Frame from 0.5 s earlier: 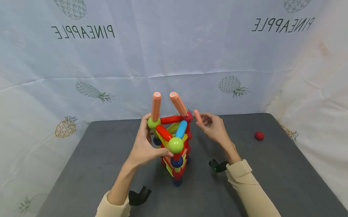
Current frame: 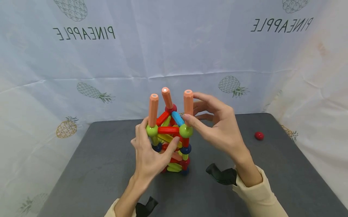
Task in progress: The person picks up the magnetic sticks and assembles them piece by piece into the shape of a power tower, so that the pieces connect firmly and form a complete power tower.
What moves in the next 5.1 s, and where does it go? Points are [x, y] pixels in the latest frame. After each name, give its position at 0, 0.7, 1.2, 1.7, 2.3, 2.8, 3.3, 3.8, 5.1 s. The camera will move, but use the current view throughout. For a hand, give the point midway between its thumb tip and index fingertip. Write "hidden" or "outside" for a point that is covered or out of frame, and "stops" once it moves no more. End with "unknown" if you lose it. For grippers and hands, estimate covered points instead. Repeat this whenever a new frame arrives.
peach magnetic stick: [188, 107] [174, 108] [174, 108] [175, 110] stops
red magnetic ball: [259, 136] [259, 136] [259, 136] [259, 136] [259, 136] [257, 136] [256, 136] [230, 103] [161, 88]
left hand: [163, 126] [156, 114] [157, 115] [157, 115] [157, 119] [158, 127] stops
right hand: [187, 107] [172, 110] [172, 110] [171, 111] [224, 100] [261, 128] [256, 135] [229, 101] [162, 90]

